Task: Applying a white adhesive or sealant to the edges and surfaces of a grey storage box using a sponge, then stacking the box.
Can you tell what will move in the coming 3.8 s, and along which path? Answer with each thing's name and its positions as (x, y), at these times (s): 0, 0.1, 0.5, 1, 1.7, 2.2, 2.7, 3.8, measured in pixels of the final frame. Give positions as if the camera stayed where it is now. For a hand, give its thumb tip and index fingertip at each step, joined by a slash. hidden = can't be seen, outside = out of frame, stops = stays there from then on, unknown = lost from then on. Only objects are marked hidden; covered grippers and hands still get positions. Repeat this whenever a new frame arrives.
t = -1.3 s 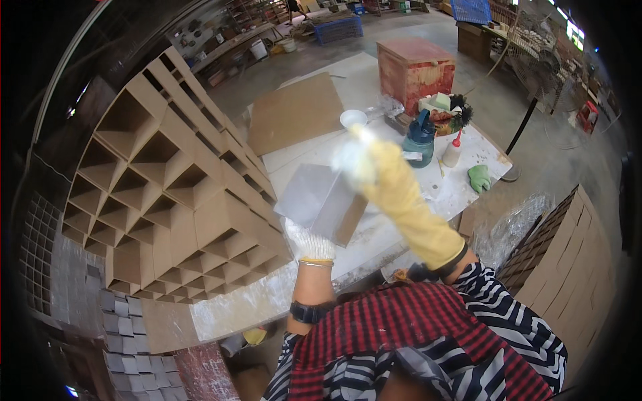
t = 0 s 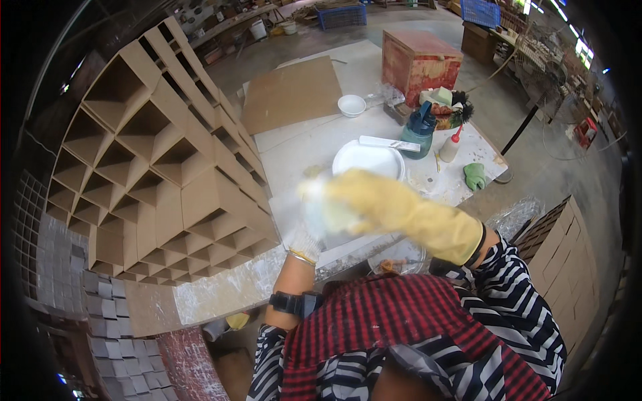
grey storage box with brown base: (319, 223) (321, 222) (336, 206) (307, 200) (317, 191) (338, 208) (343, 217) (337, 218)
pale yellow-white sponge: (329, 213) (325, 204) (361, 145) (346, 160) (323, 217) (340, 162) (326, 161) (339, 161)
left hand: (316, 193)/(329, 188) (316, 196)/(327, 191) (305, 205)/(318, 194) (283, 196)/(299, 178) (296, 193)/(310, 183) (307, 196)/(323, 192) (315, 197)/(328, 194) (309, 201)/(326, 199)
right hand: (341, 216)/(310, 179) (339, 209)/(305, 180) (355, 151)/(350, 115) (345, 176)/(336, 130) (341, 218)/(306, 187) (347, 178)/(324, 142) (333, 179)/(309, 143) (347, 179)/(323, 136)

